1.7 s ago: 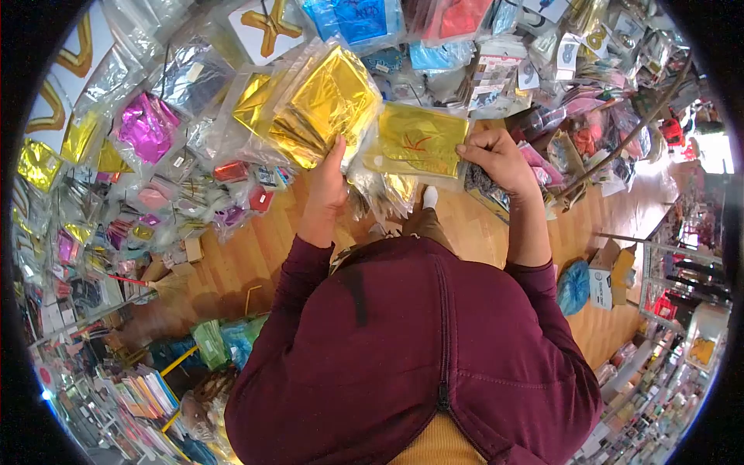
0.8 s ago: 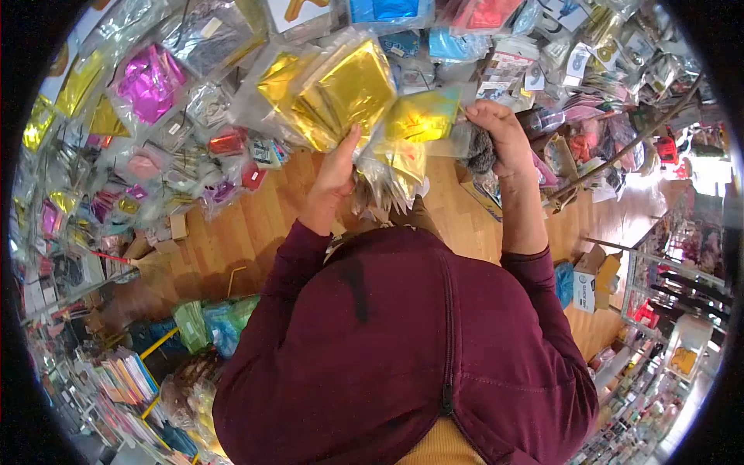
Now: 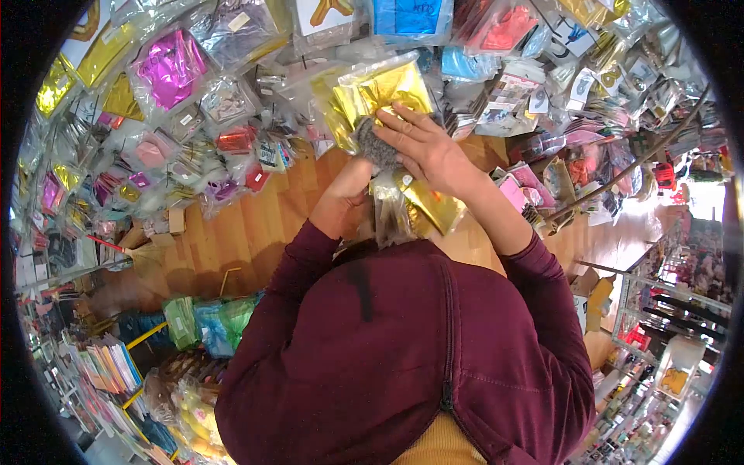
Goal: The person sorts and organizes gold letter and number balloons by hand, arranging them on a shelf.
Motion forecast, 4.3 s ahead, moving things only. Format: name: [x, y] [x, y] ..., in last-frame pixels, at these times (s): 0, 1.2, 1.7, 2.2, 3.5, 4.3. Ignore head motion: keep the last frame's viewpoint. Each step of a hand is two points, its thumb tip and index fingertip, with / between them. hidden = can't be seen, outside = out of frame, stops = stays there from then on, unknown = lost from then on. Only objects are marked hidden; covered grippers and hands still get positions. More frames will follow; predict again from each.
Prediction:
bundle of packaged gold foil balloons: [381, 128] [400, 134] [353, 106] [339, 110] [344, 108] [376, 123]
gray cleaning cloth: [377, 142] [426, 44] [372, 132] [501, 148] [463, 164] [493, 154]
left hand: [386, 139]/[394, 129] [402, 148]/[409, 141] [366, 130]/[379, 115] [330, 112]/[347, 101] [324, 114]/[345, 102] [360, 131]/[375, 127]
right hand: [400, 156]/[381, 130] [443, 66]/[437, 50] [407, 151]/[394, 123] [525, 138]/[512, 129] [473, 142]/[464, 152] [484, 115]/[480, 118]

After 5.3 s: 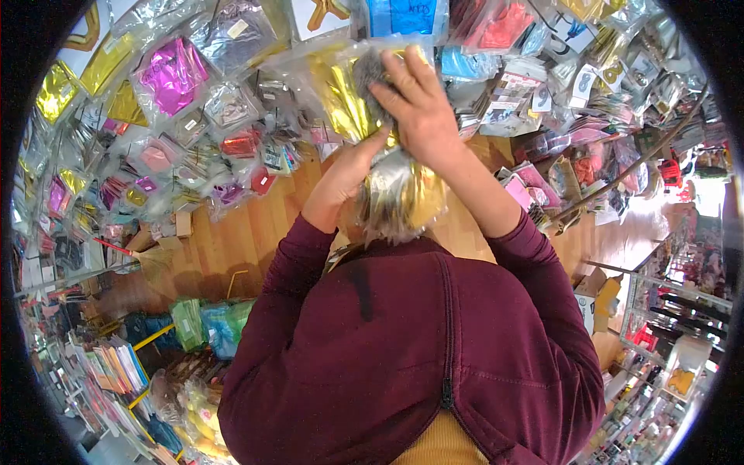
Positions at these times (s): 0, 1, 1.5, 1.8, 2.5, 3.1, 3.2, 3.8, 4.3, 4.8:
bundle of packaged gold foil balloons: [366, 130] [372, 144] [363, 114] [346, 104] [358, 99] [404, 98] [416, 108] [487, 150] [441, 141] [433, 130]
gray cleaning cloth: [379, 87] [369, 126] [477, 85] [392, 170] [437, 177] [480, 191] [500, 188] [527, 124] [472, 134] [504, 73]
left hand: [381, 130]/[394, 129] [380, 153]/[396, 151] [360, 120]/[378, 115] [331, 108]/[356, 97] [366, 96]/[374, 87] [413, 100]/[415, 94] [421, 108]/[420, 104] [489, 161]/[480, 151] [455, 146]/[461, 148] [443, 138]/[442, 136]
right hand: [398, 110]/[377, 86] [384, 138]/[387, 124] [478, 94]/[483, 89] [400, 178]/[402, 161] [436, 183]/[442, 142] [487, 179]/[484, 165] [507, 173]/[505, 160] [540, 109]/[539, 98] [476, 149]/[465, 130] [521, 71]/[515, 50]

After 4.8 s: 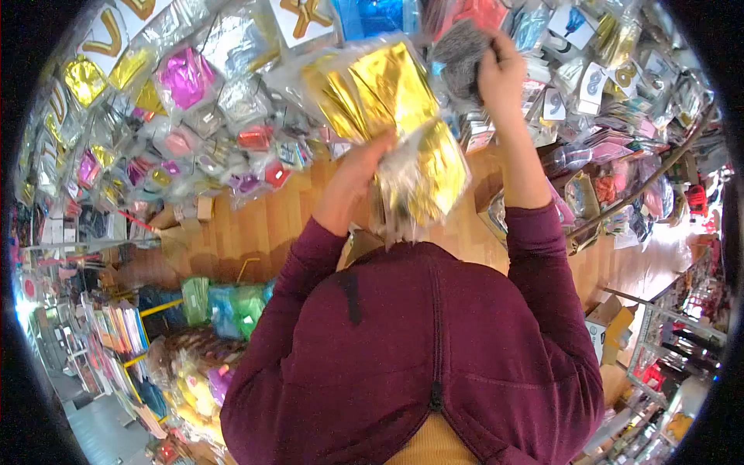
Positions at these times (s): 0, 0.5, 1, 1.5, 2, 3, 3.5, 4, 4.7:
bundle of packaged gold foil balloons: [389, 122] [358, 109] [364, 114] [371, 124] [388, 139] [393, 170] [413, 151] [358, 110] [371, 123]
gray cleaning cloth: [460, 60] [411, 140] [492, 170] [483, 187] [502, 212] [372, 130] [440, 57] [396, 146] [486, 175]
left hand: [395, 128]/[403, 128] [364, 118]/[382, 110] [341, 111]/[371, 104] [356, 121]/[372, 114] [370, 131]/[382, 128] [382, 139]/[400, 132] [417, 159]/[423, 156] [365, 126]/[389, 113] [348, 117]/[383, 105]
right hand: [480, 56]/[470, 35] [426, 157]/[421, 137] [503, 155]/[502, 156] [481, 171]/[475, 160] [499, 193]/[496, 185] [405, 145]/[387, 116] [450, 51]/[439, 35] [417, 173]/[407, 157] [480, 163]/[480, 141]

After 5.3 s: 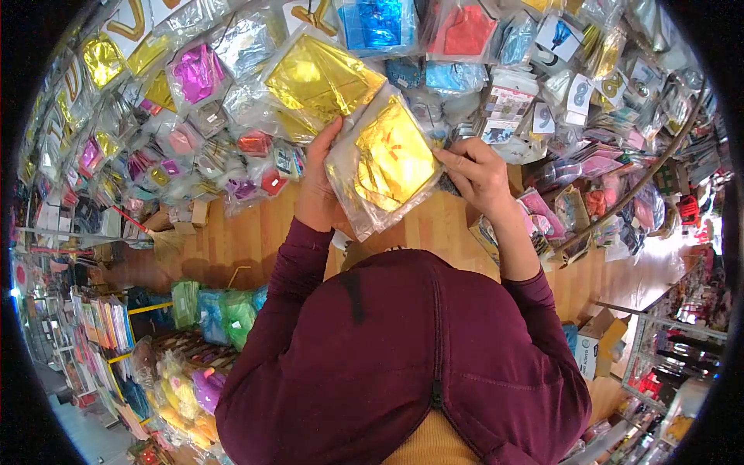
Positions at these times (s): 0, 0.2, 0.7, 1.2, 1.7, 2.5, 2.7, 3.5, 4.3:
bundle of packaged gold foil balloons: [355, 122] [359, 125] [391, 158] [355, 168] [325, 170] [317, 183] [306, 189] [314, 183] [354, 168]
gray cleaning cloth: [453, 177] [458, 184] [443, 123] [430, 115] [306, 238] [311, 307] [377, 279] [469, 335] [478, 186]
left hand: [338, 117]/[368, 110] [343, 121]/[369, 117] [387, 158]/[399, 155] [343, 154]/[357, 152] [313, 165]/[328, 160] [299, 181]/[316, 175] [282, 188]/[295, 181] [296, 175]/[318, 171] [334, 155]/[350, 155]
right hand: [452, 166]/[442, 150] [457, 164]/[448, 152] [441, 84]/[445, 77] [427, 75]/[422, 73] [352, 243]/[312, 192] [352, 344]/[323, 331] [424, 336]/[399, 333] [498, 324]/[485, 318] [502, 174]/[489, 165]

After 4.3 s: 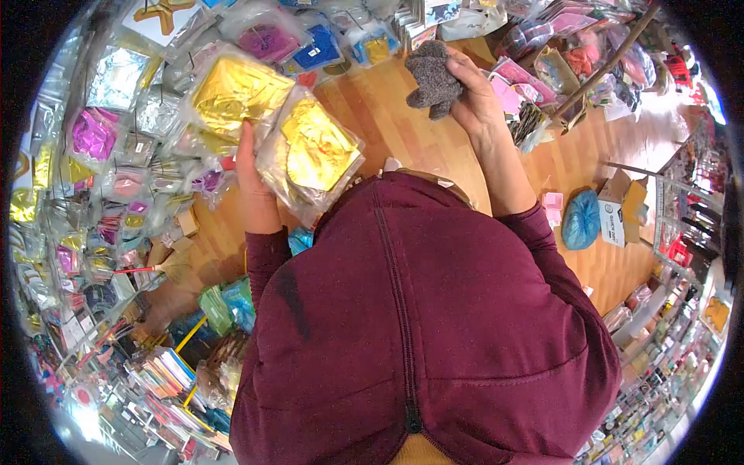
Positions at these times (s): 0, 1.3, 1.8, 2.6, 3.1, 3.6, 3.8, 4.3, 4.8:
bundle of packaged gold foil balloons: [277, 122] [317, 110] [282, 123] [282, 131] [272, 141] [229, 203] [225, 223] [220, 208] [222, 163]
gray cleaning cloth: [432, 79] [301, 82] [268, 90] [255, 96] [243, 108] [194, 184] [193, 209] [185, 201] [187, 144]
left hand: [245, 124]/[268, 109] [288, 95]/[312, 77] [248, 117]/[267, 97] [217, 111]/[231, 80] [209, 139]/[223, 112] [184, 219]/[194, 197] [185, 244]/[192, 223] [177, 234]/[184, 212] [171, 177]/[178, 156]
right hand: [458, 56]/[438, 50] [322, 106]/[310, 60] [435, 194]/[415, 147] outside/[350, 436] [348, 168]/[355, 175] [395, 192]/[397, 177] [393, 171]/[399, 163] [365, 153]/[374, 141] [359, 157]/[367, 148]

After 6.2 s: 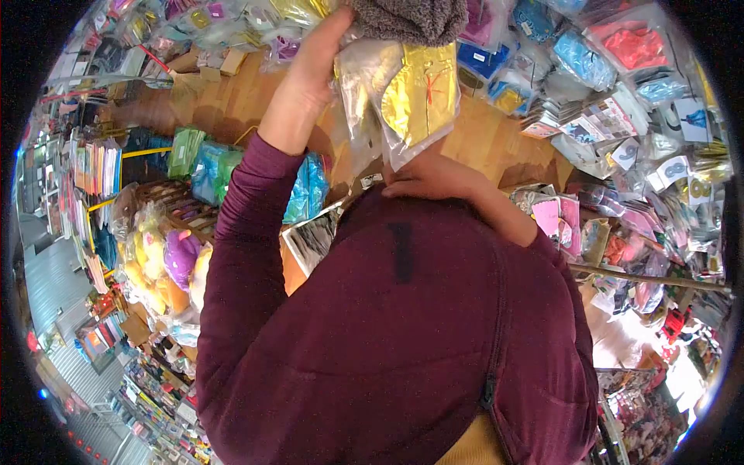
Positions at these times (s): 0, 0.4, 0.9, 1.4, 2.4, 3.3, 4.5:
bundle of packaged gold foil balloons: [389, 67] [382, 58] [360, 73] [399, 69] [446, 67] [538, 80] [492, 57]
gray cleaning cloth: [409, 17] [392, 13] [369, 27] [415, 26] [466, 20] [569, 95] [606, 149]
left hand: [347, 3]/outside [345, 17]/[369, 14] [328, 36]/[348, 31] [367, 29]/[390, 24] outside [544, 74]/[556, 84] [468, 34]/[499, 47]
right hand: [393, 193]/[391, 182] [483, 318]/[408, 182] [565, 413]/[494, 340] [503, 363]/[447, 224] [616, 365]/[585, 320] [605, 135]/[628, 120] [620, 143]/[622, 138]

